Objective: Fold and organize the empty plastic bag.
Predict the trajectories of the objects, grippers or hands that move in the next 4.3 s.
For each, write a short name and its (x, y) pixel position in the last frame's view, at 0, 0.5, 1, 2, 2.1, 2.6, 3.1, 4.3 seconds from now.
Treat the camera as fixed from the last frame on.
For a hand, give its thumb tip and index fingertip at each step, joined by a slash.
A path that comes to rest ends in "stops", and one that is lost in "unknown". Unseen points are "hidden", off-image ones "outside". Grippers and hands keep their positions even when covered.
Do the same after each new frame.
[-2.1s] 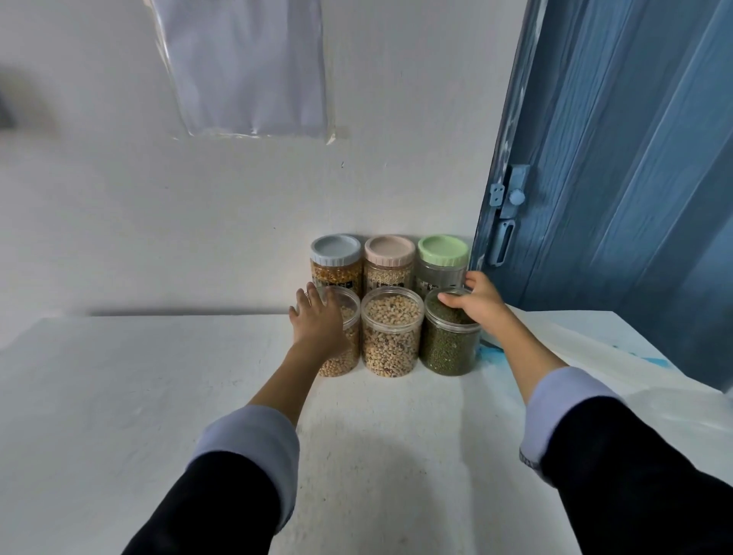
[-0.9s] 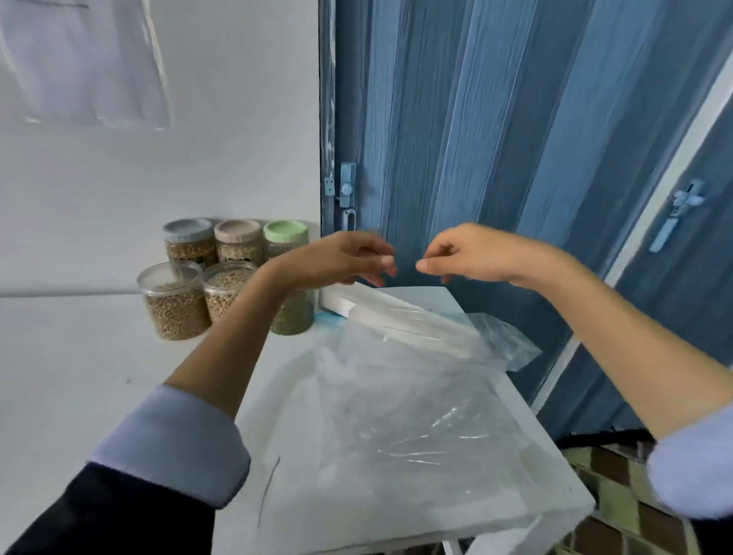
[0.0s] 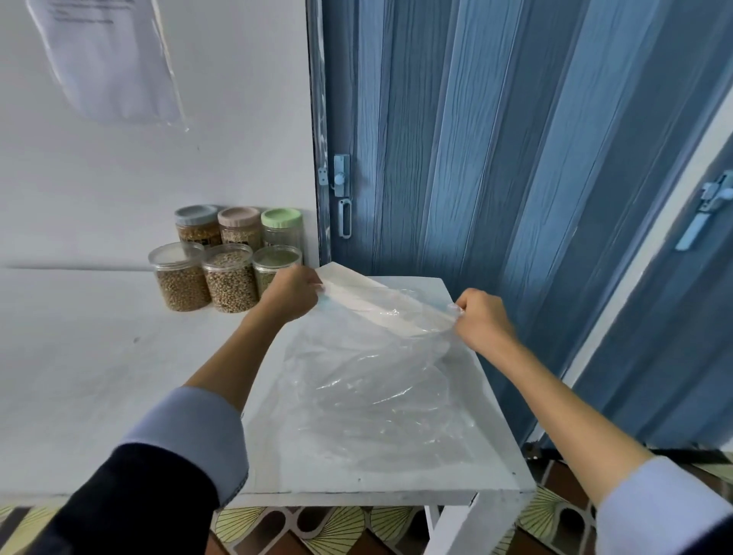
left hand: (306, 292)/(319, 291) (306, 305)/(301, 298) (286, 369)/(293, 361) (266, 359)/(295, 330) (266, 363)/(281, 333) (273, 364)/(273, 354) (273, 358)/(275, 362) (290, 403)/(298, 386)
right hand: (468, 319)/(459, 312) (444, 318)/(462, 300) (454, 347)/(446, 349) (447, 348)/(447, 343) (453, 348)/(454, 346) (453, 354)/(458, 350) (453, 349)/(456, 349) (448, 370)/(446, 372)

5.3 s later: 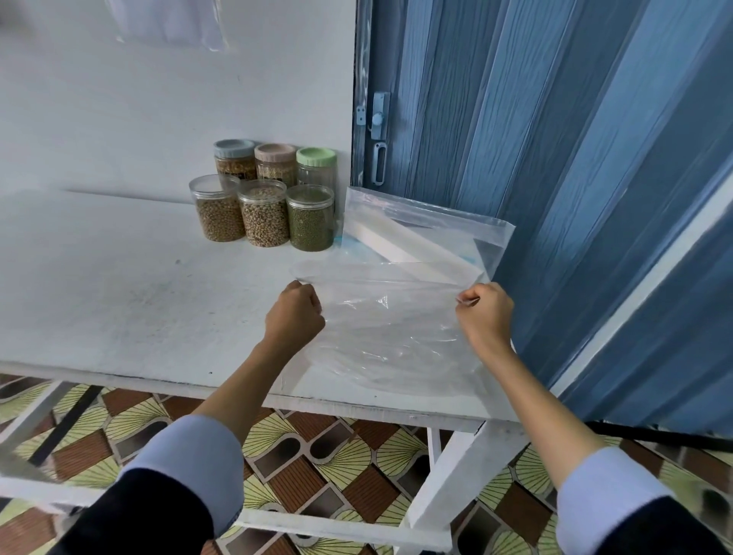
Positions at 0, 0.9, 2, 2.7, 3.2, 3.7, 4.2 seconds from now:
left hand: (309, 313)/(315, 313) (307, 301)/(298, 307) (315, 335)/(323, 319) (314, 320)/(307, 341) (331, 367)/(326, 328) (316, 344)/(324, 331) (308, 345)/(320, 340)
right hand: (471, 306)/(461, 302) (475, 306)/(482, 303) (479, 342)/(483, 325) (483, 328)/(483, 355) (467, 384)/(468, 339) (447, 371)/(462, 340) (465, 380)/(460, 345)

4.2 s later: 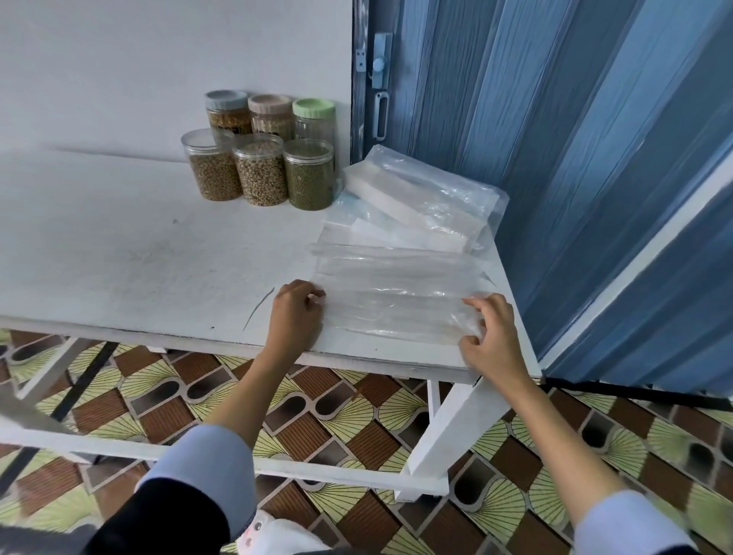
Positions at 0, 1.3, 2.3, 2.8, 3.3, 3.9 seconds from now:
left hand: (308, 301)/(320, 297) (329, 315)/(324, 298) (348, 322)/(348, 310) (307, 268)/(308, 275) (293, 289)/(301, 274) (333, 178)/(337, 182)
right hand: (465, 334)/(461, 300) (455, 321)/(462, 315) (452, 337)/(455, 338) (494, 295)/(484, 294) (505, 299)/(492, 282) (508, 171)/(480, 188)

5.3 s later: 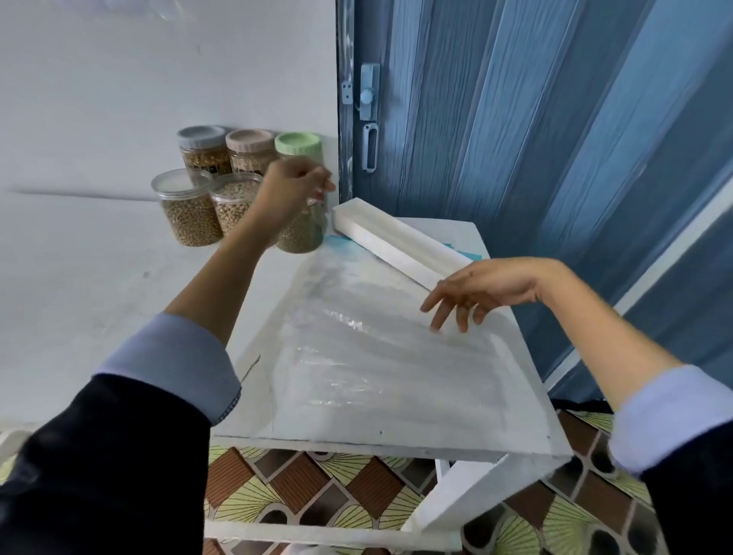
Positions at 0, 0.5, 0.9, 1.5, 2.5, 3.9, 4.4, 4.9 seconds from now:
stack of clear zip bags with blue seals: (392, 336) (398, 338) (400, 341) (408, 328) (408, 328) (396, 337) (392, 322) (364, 296)
long white cardboard box: (404, 247) (407, 250) (407, 237) (407, 210) (399, 220) stops
left hand: (319, 171)/(331, 181) (369, 293)/(363, 270) (362, 320)/(358, 295) (378, 282)/(374, 239) (380, 283)/(372, 240) (334, 253)/(333, 241) (346, 249)/(350, 210) (344, 210)/(354, 171)
right hand: (436, 285)/(426, 312) (423, 267)/(442, 238) (446, 274)/(455, 229) (454, 240)/(452, 199) (478, 231)/(486, 249) (426, 260)/(461, 232) (375, 241)/(387, 198) (384, 220)/(384, 210)

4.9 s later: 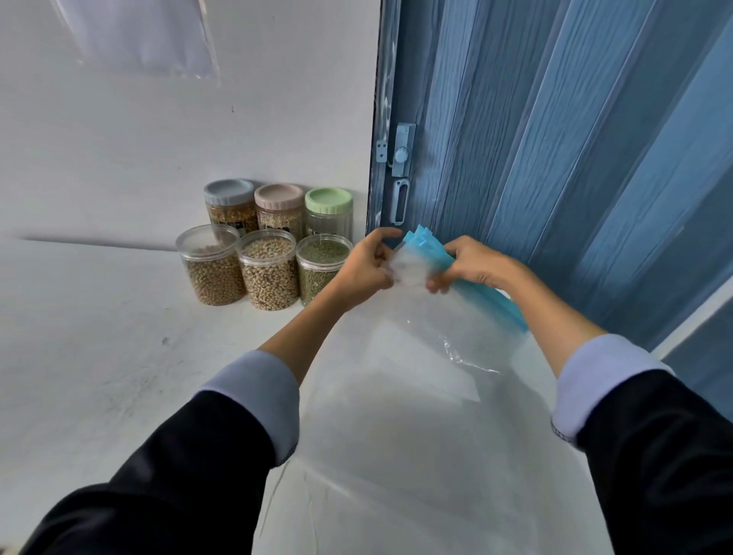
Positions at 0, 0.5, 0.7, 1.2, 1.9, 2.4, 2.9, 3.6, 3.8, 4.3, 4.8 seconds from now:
stack of clear zip bags with blue seals: (418, 389) (423, 344) (432, 351) (443, 384) (398, 412) (399, 409) (407, 413) (401, 416) (393, 374) (392, 299) (386, 303)
left hand: (387, 281)/(397, 239) (328, 336)/(320, 334) (323, 311)/(317, 319) (328, 337)/(310, 327) (294, 345)/(292, 353) (299, 341)/(289, 338) (324, 353)/(319, 362) (318, 362)/(308, 364) (305, 311)/(297, 307) (298, 281)/(277, 262) (287, 277)/(271, 266)
right hand: (430, 294)/(430, 283) (467, 274)/(478, 263) (475, 279)/(489, 272) (488, 324)/(508, 319) (255, 434)/(282, 378) (297, 406)/(299, 394) (491, 342)/(518, 359) (463, 362)/(484, 358) (477, 323)/(492, 320) (488, 289)/(502, 274) (491, 288)/(498, 287)

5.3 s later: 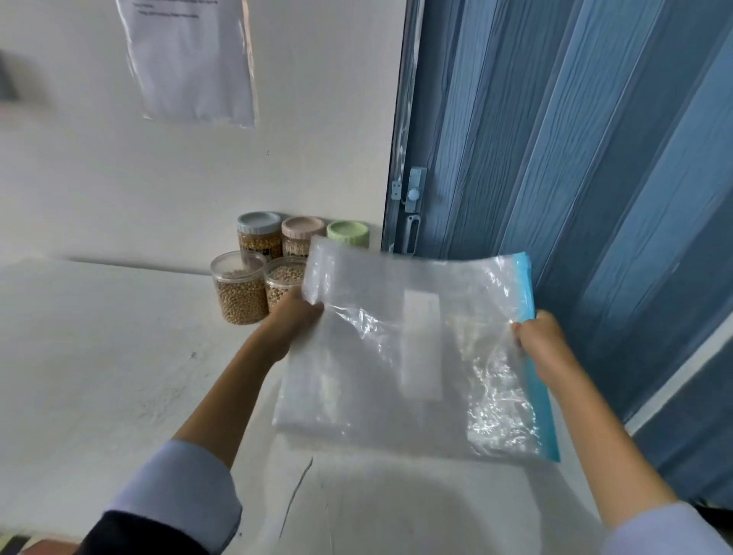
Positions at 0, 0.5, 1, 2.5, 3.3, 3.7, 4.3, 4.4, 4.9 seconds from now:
stack of clear zip bags with blue seals: (415, 349) (432, 422) (424, 423) (468, 432) (471, 426) (469, 424) (471, 418) stops
left hand: (320, 302)/(321, 297) (332, 394)/(332, 399) (366, 446)/(349, 441) (376, 505)/(390, 500) (379, 451)/(379, 460) (379, 462)/(373, 463) (372, 441)/(371, 448) (374, 434)/(367, 452) (357, 464)/(376, 457)
right hand: (519, 326)/(517, 319) (529, 378)/(517, 366) (427, 446)/(421, 394) (543, 533)/(532, 525) (552, 509)/(559, 524) (563, 516)/(553, 524) (565, 500)/(581, 517) (564, 489)/(576, 507) (571, 518)/(548, 508)

